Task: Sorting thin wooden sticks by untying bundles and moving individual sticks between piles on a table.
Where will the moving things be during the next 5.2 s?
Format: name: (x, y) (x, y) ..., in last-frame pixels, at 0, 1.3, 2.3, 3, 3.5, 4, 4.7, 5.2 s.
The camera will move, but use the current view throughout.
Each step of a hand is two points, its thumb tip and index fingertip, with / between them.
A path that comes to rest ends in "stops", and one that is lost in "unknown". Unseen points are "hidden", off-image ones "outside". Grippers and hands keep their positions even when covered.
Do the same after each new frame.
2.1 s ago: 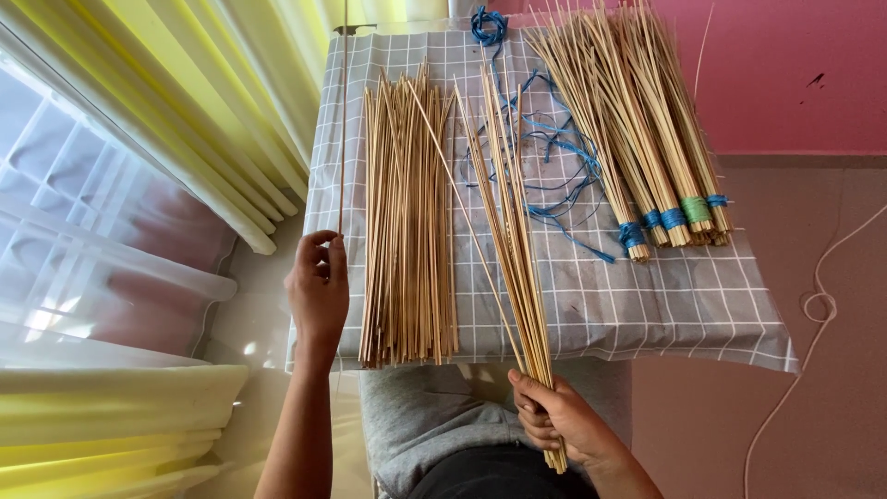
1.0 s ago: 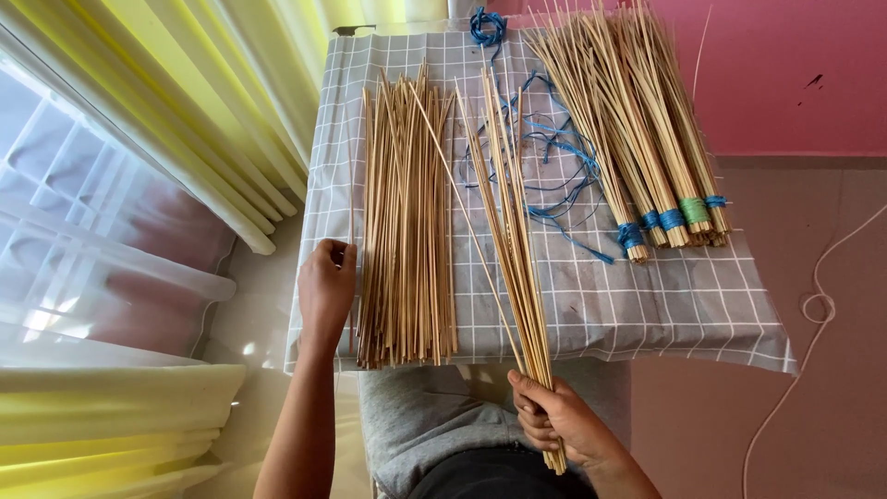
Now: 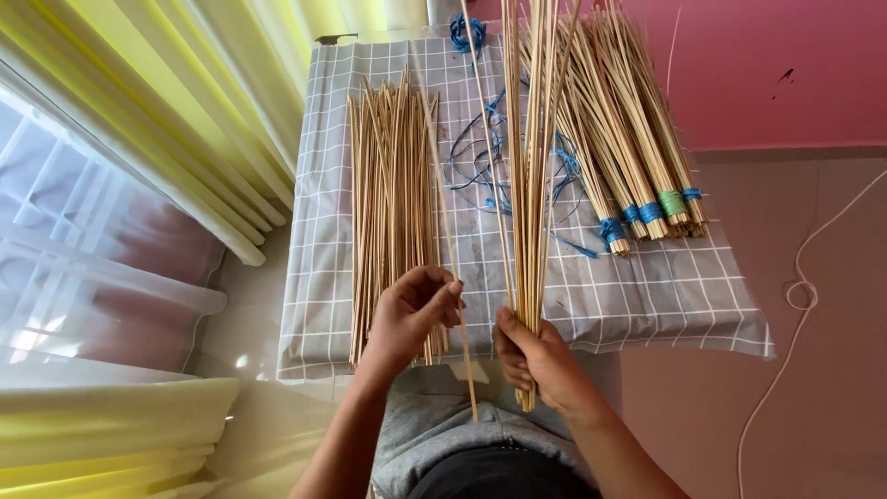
untied bunch of thin wooden sticks: (529, 208) (537, 212) (542, 226) (515, 233) (541, 220) (597, 215) (579, 218) (572, 224)
thin wooden stick: (446, 229) (473, 197) hidden hidden hidden hidden hidden hidden
left hand: (457, 290)/(457, 289) (483, 288)/(485, 284) (367, 291)/(363, 282) (478, 307)/(491, 289) (426, 291)/(419, 260) (347, 291)/(344, 291) (370, 281)/(364, 267) (415, 246)/(392, 261)
right hand: (504, 315)/(503, 354) (496, 316)/(487, 354) (510, 330)/(506, 364) (496, 344)/(494, 379) (508, 334)/(505, 369) (535, 333)/(531, 367) (534, 339)/(529, 373) (535, 352)/(532, 387)

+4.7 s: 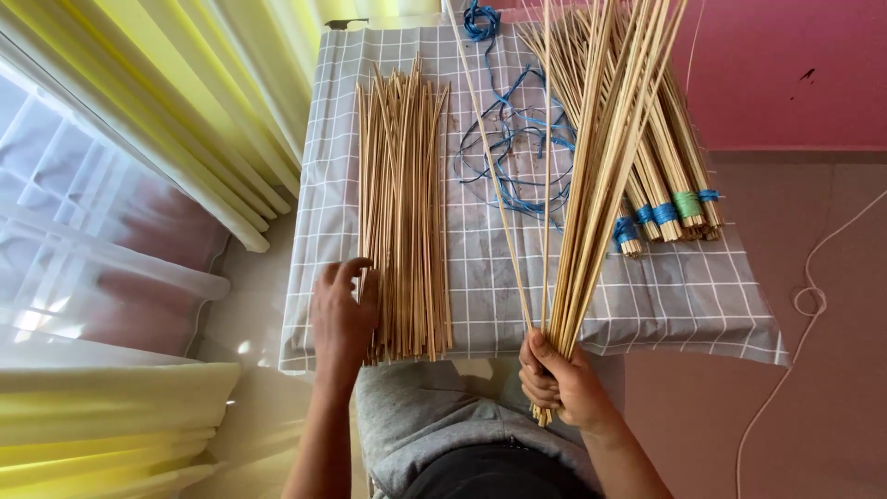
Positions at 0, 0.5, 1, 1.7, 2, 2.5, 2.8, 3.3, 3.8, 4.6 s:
untied bunch of thin wooden sticks: (589, 215) (581, 220) (575, 219) (566, 224) (569, 221) (589, 226) (592, 228) (558, 223) (515, 227) (557, 223)
left hand: (374, 273)/(367, 259) (420, 239)/(395, 253) (402, 233)/(393, 239) (379, 244)/(375, 246) (387, 240)/(369, 234) (432, 218)/(422, 230) (431, 212)/(421, 231) (490, 233)/(526, 222) (489, 241)/(529, 261) (437, 250)/(429, 231)
right hand: (540, 337)/(534, 371) (540, 350)/(535, 385) (536, 349)/(532, 383) (529, 351)/(525, 385) (532, 350)/(527, 383) (546, 349)/(540, 384) (548, 347)/(542, 382) (523, 338)/(523, 374) (497, 347)/(498, 379) (525, 348)/(533, 376)

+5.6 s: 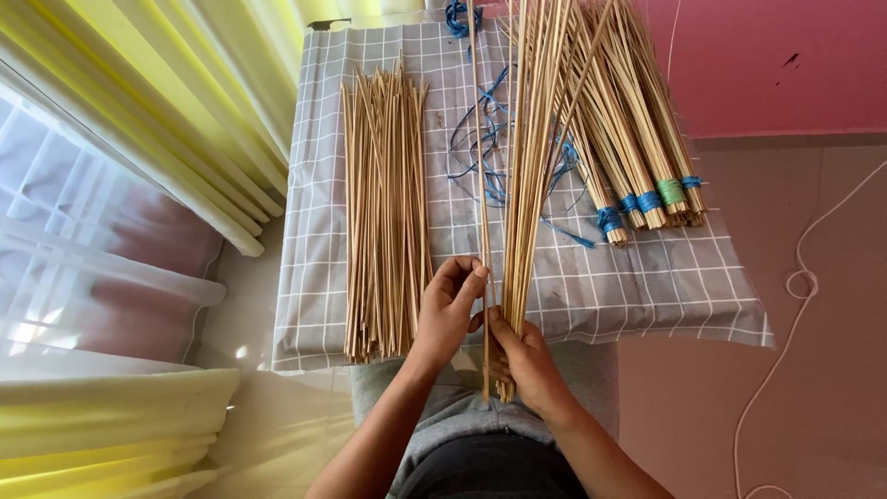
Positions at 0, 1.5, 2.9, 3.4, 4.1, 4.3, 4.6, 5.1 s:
untied bunch of thin wooden sticks: (524, 201) (553, 205) (508, 195) (503, 194) (522, 193) (486, 196) (525, 197) (533, 194)
thin wooden stick: hidden hidden (442, 211) (472, 223) hidden hidden hidden hidden
thin wooden stick: hidden hidden hidden hidden (401, 215) (474, 240) hidden hidden
left hand: (482, 272)/(484, 272) (423, 265)/(413, 270) (440, 308)/(432, 311) (376, 277)/(362, 281) (405, 300)/(406, 307) (457, 331)/(453, 332) (365, 277)/(353, 277) (349, 288)/(346, 298)
right hand: (494, 315)/(481, 336) (511, 309)/(491, 328) (474, 293)/(454, 296) (479, 295)/(472, 307) (482, 284)/(462, 289) (464, 295)/(454, 308) (490, 286)/(481, 304) (495, 287)/(483, 303)

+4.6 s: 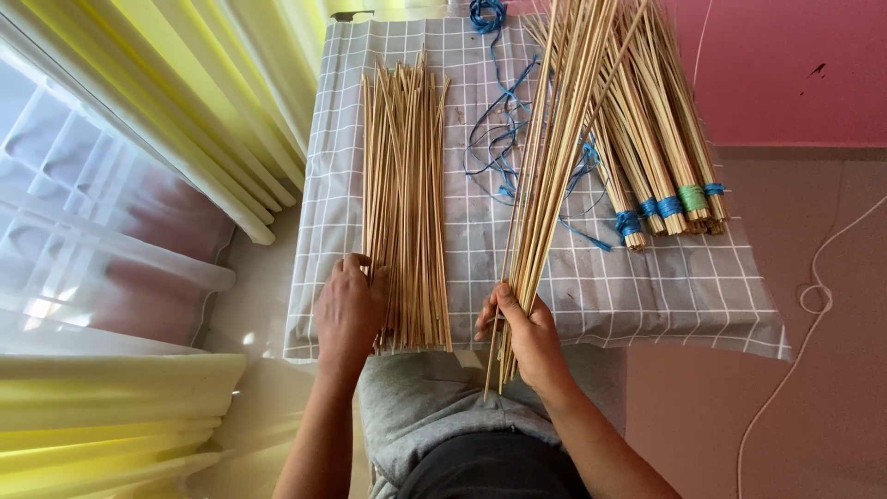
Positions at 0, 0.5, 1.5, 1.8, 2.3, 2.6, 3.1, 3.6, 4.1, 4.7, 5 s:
untied bunch of thin wooden sticks: (545, 194) (553, 192) (544, 194) (555, 193) (498, 192) (497, 193) (509, 192) (518, 193) (518, 196) (526, 195) (507, 192)
thin wooden stick: hidden (361, 190) (500, 194) (493, 192) (476, 193) hidden hidden hidden hidden hidden hidden
thin wooden stick: hidden hidden hidden hidden hidden hidden hidden hidden hidden (384, 191) (449, 200)
left hand: (379, 268)/(367, 268) (363, 278)/(359, 288) (401, 255)/(391, 265) (387, 264)/(381, 269) (469, 279)/(463, 276) (470, 282)/(466, 285) (390, 249)/(385, 259) (392, 241)/(383, 229) (409, 185)/(400, 189) (386, 144)/(383, 148) (441, 157)/(440, 162)
right hand: (505, 283)/(494, 300) (509, 284)/(497, 299) (499, 293)/(489, 300) (507, 289)/(495, 296) (469, 300)/(466, 298) (469, 304)/(468, 305) (483, 293)/(479, 308) (486, 292)/(484, 305) (488, 292)/(485, 307) (494, 288)/(486, 302) (481, 282)/(464, 287)

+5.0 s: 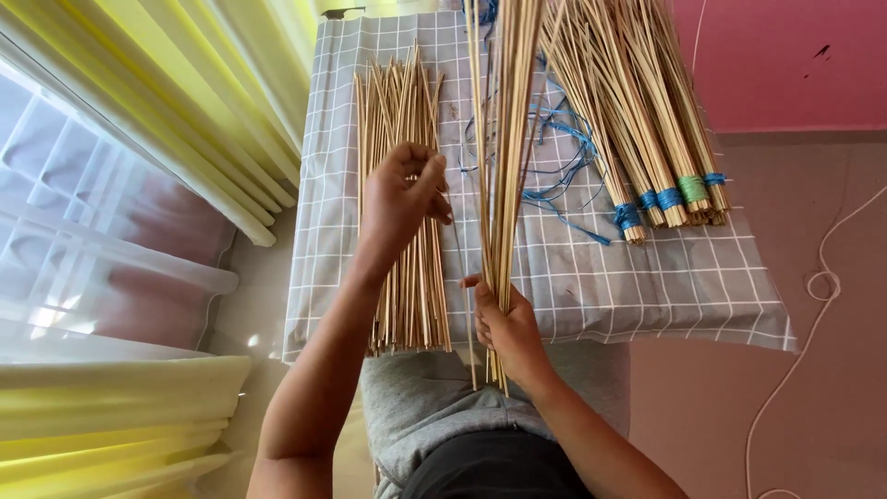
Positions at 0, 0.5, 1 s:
untied bunch of thin wooden sticks: (504, 191) (503, 195) (534, 198)
left hand: (438, 158)/(437, 162) (439, 173)/(442, 182) (419, 230)/(404, 232)
right hand: (480, 282)/(463, 287) (475, 296)/(473, 308) (497, 293)/(491, 301)

